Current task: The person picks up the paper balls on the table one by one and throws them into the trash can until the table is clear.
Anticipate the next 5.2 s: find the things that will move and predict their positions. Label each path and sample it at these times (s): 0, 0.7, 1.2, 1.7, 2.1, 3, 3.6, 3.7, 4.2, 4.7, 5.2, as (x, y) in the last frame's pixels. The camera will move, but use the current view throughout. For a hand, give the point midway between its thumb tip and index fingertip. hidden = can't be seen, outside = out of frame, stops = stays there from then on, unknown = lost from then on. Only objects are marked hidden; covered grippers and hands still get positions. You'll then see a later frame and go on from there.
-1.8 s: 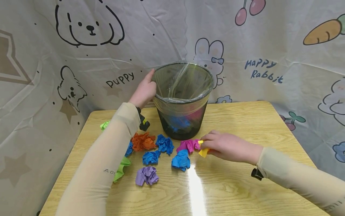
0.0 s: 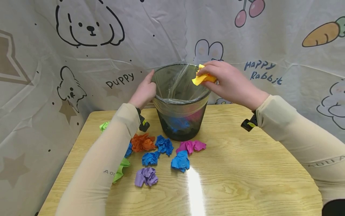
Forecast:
yellow paper ball: (204, 76) (188, 76) (184, 83) (183, 96) hidden hidden hidden hidden hidden hidden hidden
right hand: (197, 82) (181, 81) (177, 87) (172, 86) (172, 82) (173, 97) (172, 137) (173, 143) (173, 159) (171, 164) (173, 167)

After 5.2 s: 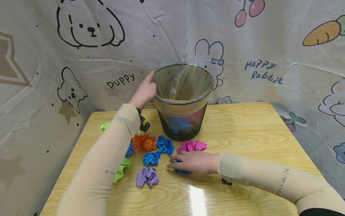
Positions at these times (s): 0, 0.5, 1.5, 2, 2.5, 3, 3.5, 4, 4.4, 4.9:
blue paper ball: (181, 166) (182, 169) (184, 171) (186, 161) (189, 141) (195, 111) (198, 82) (196, 75) (191, 79) (187, 81)
right hand: (173, 167) (175, 172) (176, 171) (179, 158) (184, 140) (186, 112) (187, 83) (185, 75) (181, 79) (177, 82)

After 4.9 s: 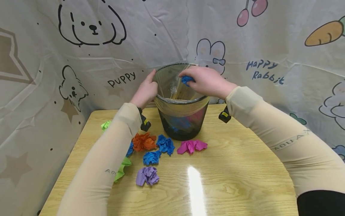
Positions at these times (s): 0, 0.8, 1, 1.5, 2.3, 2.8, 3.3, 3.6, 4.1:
blue paper ball: (188, 80) (186, 84) (188, 91) hidden hidden hidden hidden hidden hidden
pink paper ball: (192, 146) (192, 146) (192, 146) (192, 146) (192, 146) (192, 146) (192, 146) (186, 148) (184, 150)
right hand: (179, 81) (176, 81) (175, 80) (175, 76) (174, 100) (178, 136) (185, 149) (186, 149) (182, 151)

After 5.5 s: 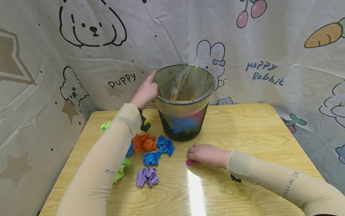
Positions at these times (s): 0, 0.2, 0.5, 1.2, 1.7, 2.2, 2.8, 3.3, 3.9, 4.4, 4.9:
pink paper ball: (190, 161) (190, 163) (188, 162) (188, 141) (194, 109) (198, 85) (193, 76) (188, 75) (184, 92) hidden hidden
right hand: (186, 158) (186, 160) (184, 158) (186, 139) (192, 109) (194, 87) (187, 78) (181, 77) (176, 77) (178, 75) (176, 83)

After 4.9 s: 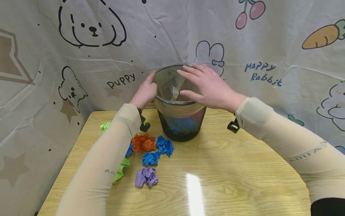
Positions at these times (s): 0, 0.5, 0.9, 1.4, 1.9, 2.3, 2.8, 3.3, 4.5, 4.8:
purple paper ball: (147, 177) (147, 177) (147, 177) (147, 177) (147, 177) (147, 177) (144, 179) (145, 180) (167, 180) (173, 170)
right hand: (176, 83) (173, 101) (172, 118) (168, 144) (160, 164) (148, 176) (141, 179) (143, 181) (162, 179) (169, 168)

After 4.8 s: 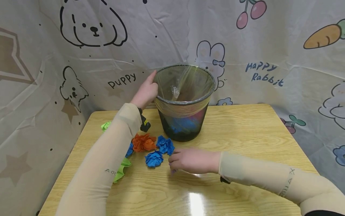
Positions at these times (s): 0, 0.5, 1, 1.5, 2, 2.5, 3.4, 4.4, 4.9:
purple paper ball: (174, 170) (181, 145) (185, 121) (190, 95) (192, 73) (187, 76) (186, 79) hidden hidden
right hand: (169, 168) (177, 146) (183, 122) (187, 98) (187, 76) (183, 77) (178, 80) (179, 88) (178, 109)

